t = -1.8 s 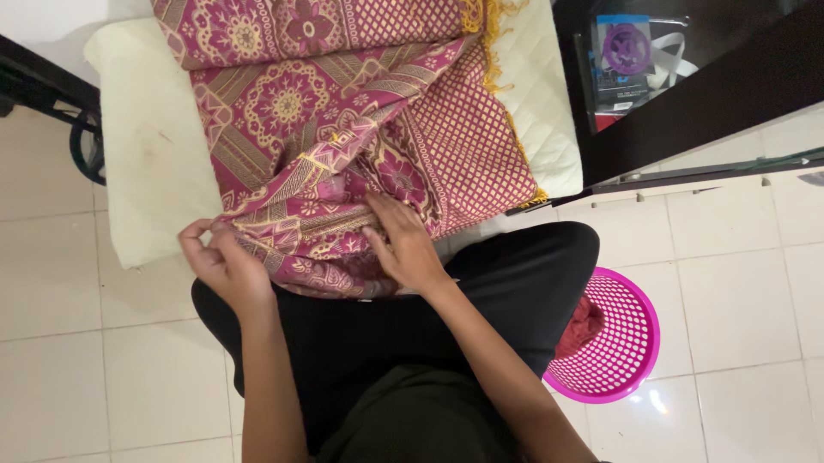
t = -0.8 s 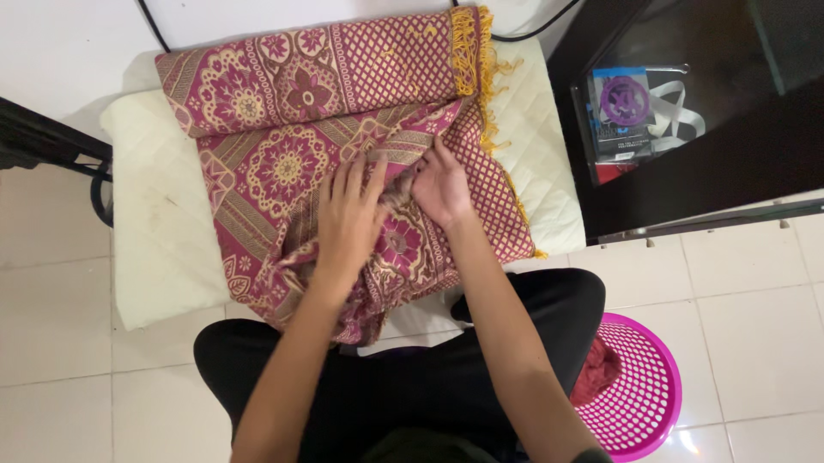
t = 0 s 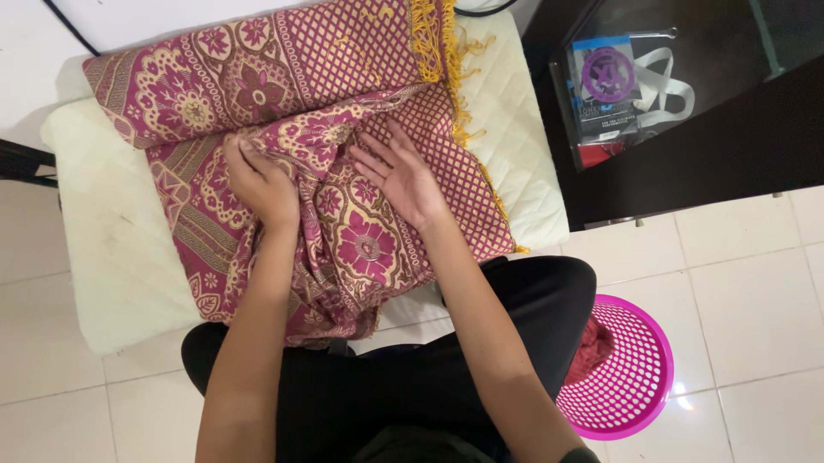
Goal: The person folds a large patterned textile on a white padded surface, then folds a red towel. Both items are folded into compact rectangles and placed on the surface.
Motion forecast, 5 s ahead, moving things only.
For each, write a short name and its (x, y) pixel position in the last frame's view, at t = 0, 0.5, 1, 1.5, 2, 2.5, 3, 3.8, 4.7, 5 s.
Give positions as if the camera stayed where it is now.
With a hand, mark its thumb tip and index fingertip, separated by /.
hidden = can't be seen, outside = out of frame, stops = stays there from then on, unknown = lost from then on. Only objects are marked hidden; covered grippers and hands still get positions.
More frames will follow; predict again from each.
magenta and gold patterned textile: (315, 161) (317, 166) (324, 170) (318, 167) (314, 176) (306, 182) (311, 189) (318, 207) (304, 204) (296, 199)
left hand: (245, 141)/(250, 136) (369, 218)/(373, 214) (306, 172)/(291, 166) (301, 169)/(288, 186) (310, 185)/(299, 191) (326, 237)/(301, 219) (251, 319)/(228, 325) (167, 322)/(174, 343) (352, 350)/(345, 347) (355, 346)/(347, 345)
right hand: (396, 139)/(389, 117) (395, 119)/(356, 123) (396, 170)/(390, 173) (402, 160)/(400, 183) (396, 174)/(398, 185) (464, 228)/(488, 209) (469, 278)/(479, 268) (499, 270)/(506, 287) (407, 259)/(403, 244) (393, 243)/(391, 240)

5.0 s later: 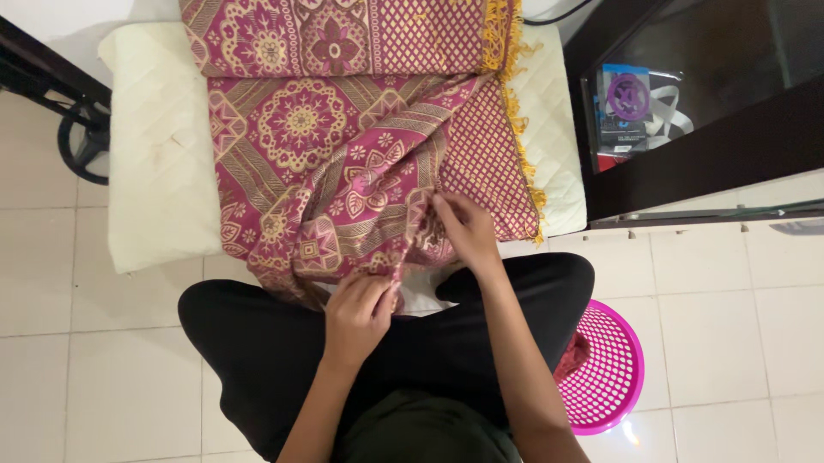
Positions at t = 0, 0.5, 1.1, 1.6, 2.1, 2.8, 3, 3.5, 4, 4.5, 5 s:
magenta and gold patterned textile: (360, 141) (359, 140) (371, 131) (363, 125) (359, 120) (367, 121) (370, 122) (367, 130) (367, 139) (370, 154) (361, 156)
left hand: (397, 285)/(390, 282) (373, 246)/(355, 231) (430, 140)/(422, 127) (406, 97)/(395, 100) (414, 110)/(405, 112) (473, 154)/(468, 152) (482, 183)/(477, 171) (404, 207)/(378, 205) (302, 227)/(290, 211) (483, 326)/(485, 300) (476, 335)/(471, 302)
right hand: (438, 202)/(433, 203) (439, 208)/(431, 212) (449, 152)/(465, 150) (462, 147)/(464, 150) (451, 103)/(452, 103) (463, 115)/(464, 113) (502, 120)/(486, 122) (496, 128)/(486, 128) (467, 125)/(455, 119) (497, 278)/(474, 276) (468, 273)/(466, 269)

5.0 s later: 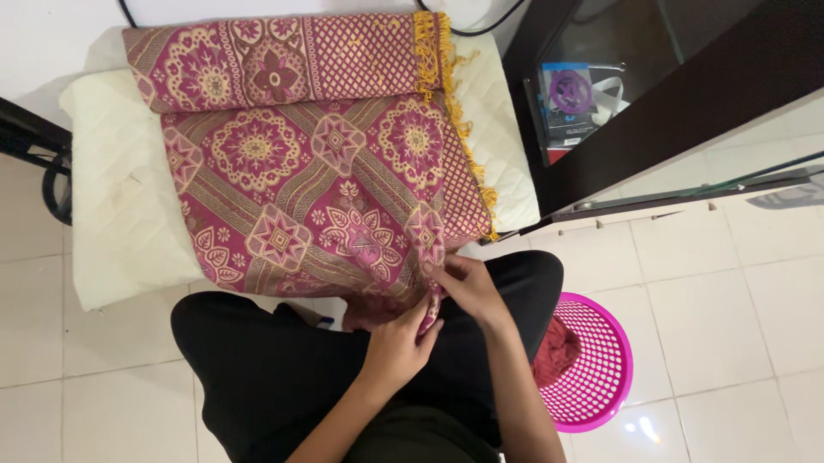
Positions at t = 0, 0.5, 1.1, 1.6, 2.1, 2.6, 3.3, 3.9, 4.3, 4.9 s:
magenta and gold patterned textile: (312, 161) (314, 164) (326, 172) (326, 162) (319, 160) (319, 163) (316, 167) (325, 161) (333, 169) (337, 160)
left hand: (440, 321)/(433, 290) (276, 282)/(241, 287) (211, 299)/(211, 313) (236, 304)/(230, 289) (239, 301)/(233, 292) (200, 297)/(205, 285) (189, 294)/(198, 287) (251, 304)/(244, 294) (248, 314)/(238, 301) (252, 300)/(246, 295)
right hand: (430, 264)/(429, 262) (446, 267)/(443, 259) (475, 265)/(469, 259) (455, 265)/(451, 256) (475, 250)/(485, 256) (490, 239)/(487, 236) (495, 226)/(490, 235) (473, 246)/(474, 241) (489, 253)/(488, 259) (496, 237)/(491, 242)

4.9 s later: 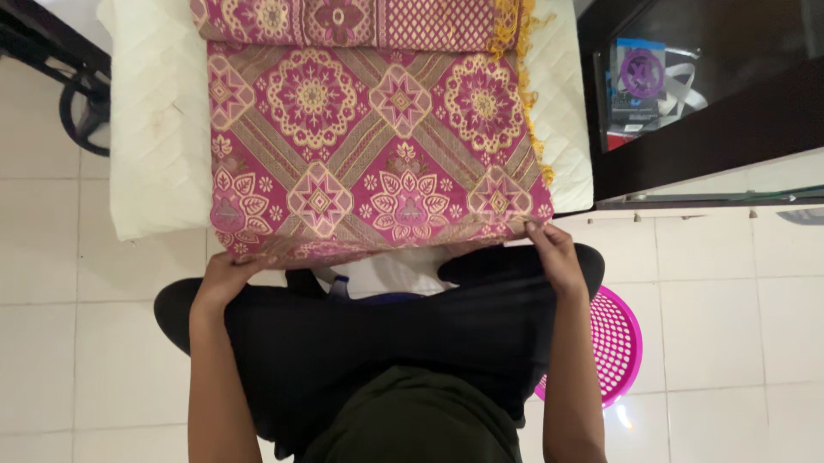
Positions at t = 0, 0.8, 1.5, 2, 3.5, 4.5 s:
magenta and gold patterned textile: (373, 126) (368, 112) (369, 108) (369, 108) (379, 105) (384, 119)
left hand: (269, 261)/(263, 255) (335, 268)/(329, 261) (362, 168)/(335, 129) (297, 176)/(256, 138) (266, 26)/outside (262, 52)/(247, 5)
right hand: (529, 229)/(522, 233) (457, 239)/(459, 229) (458, 156)/(491, 117) (491, 154)/(528, 121) (483, 41)/outside (488, 63)/outside

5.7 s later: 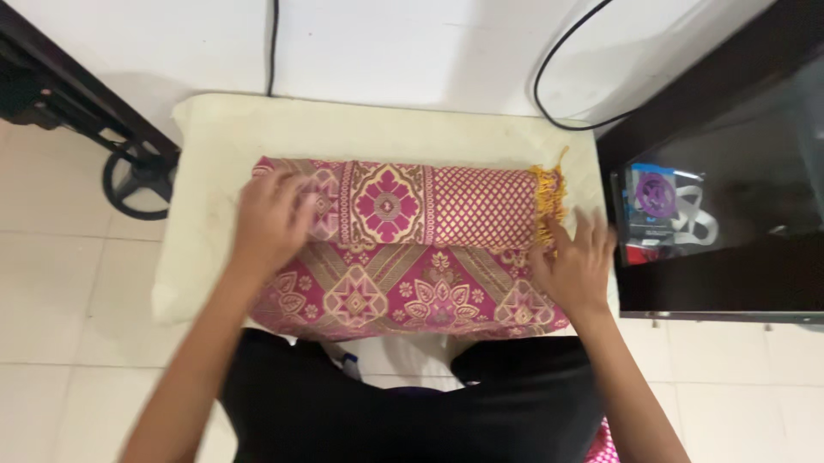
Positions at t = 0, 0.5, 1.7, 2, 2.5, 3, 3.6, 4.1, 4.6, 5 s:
magenta and gold patterned textile: (409, 247) (412, 241) (412, 241) (412, 241) (412, 241) (413, 237) (414, 238) (430, 254) (498, 378) (440, 163)
left hand: (311, 200)/(304, 180) (412, 199)/(395, 165) (366, 249)/(378, 175) (321, 223)/(333, 184) (327, 234)/(323, 183) (333, 196)/(337, 165) (336, 205)/(338, 175) (336, 258)/(342, 219) outside/(293, 341) (310, 95)/(287, 34)
right hand: (539, 248)/(551, 221) (447, 197)/(472, 166) (478, 254)/(473, 184) (506, 248)/(507, 195) (517, 248)/(519, 200) (503, 198)/(492, 161) (503, 210)/(503, 177) (550, 262)/(540, 221) (680, 243)/(690, 169) (632, 92)/(661, 25)

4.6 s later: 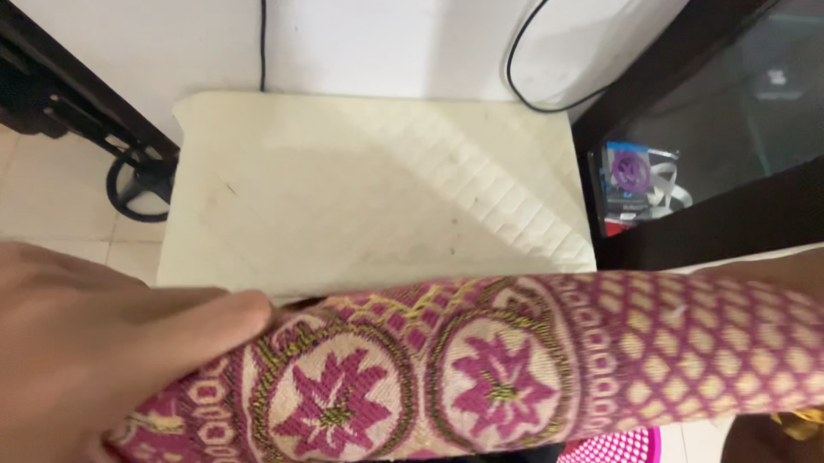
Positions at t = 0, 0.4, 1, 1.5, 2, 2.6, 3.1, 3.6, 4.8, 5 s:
magenta and gold patterned textile: (451, 373) (397, 170) (399, 228) (395, 230) (395, 230) (395, 230) (395, 230) (395, 230) (404, 218) (404, 222)
left hand: outside/(258, 345) (272, 110)/(243, 55) (312, 197)/(327, 171) (299, 216)/(276, 153) (387, 152)/(383, 131) (317, 167)/(291, 139) (395, 184)/(381, 147) (329, 206)/(297, 173) (340, 185)/(332, 136) (349, 188)/(339, 141)
right hand: (622, 238)/(620, 169) (577, 98)/(591, 35) (484, 214)/(477, 178) (492, 217)/(500, 169) (393, 150)/(407, 128) (482, 170)/(515, 144) (401, 179)/(412, 145) (465, 197)/(491, 163) (464, 174)/(463, 132) (466, 187)/(471, 140)

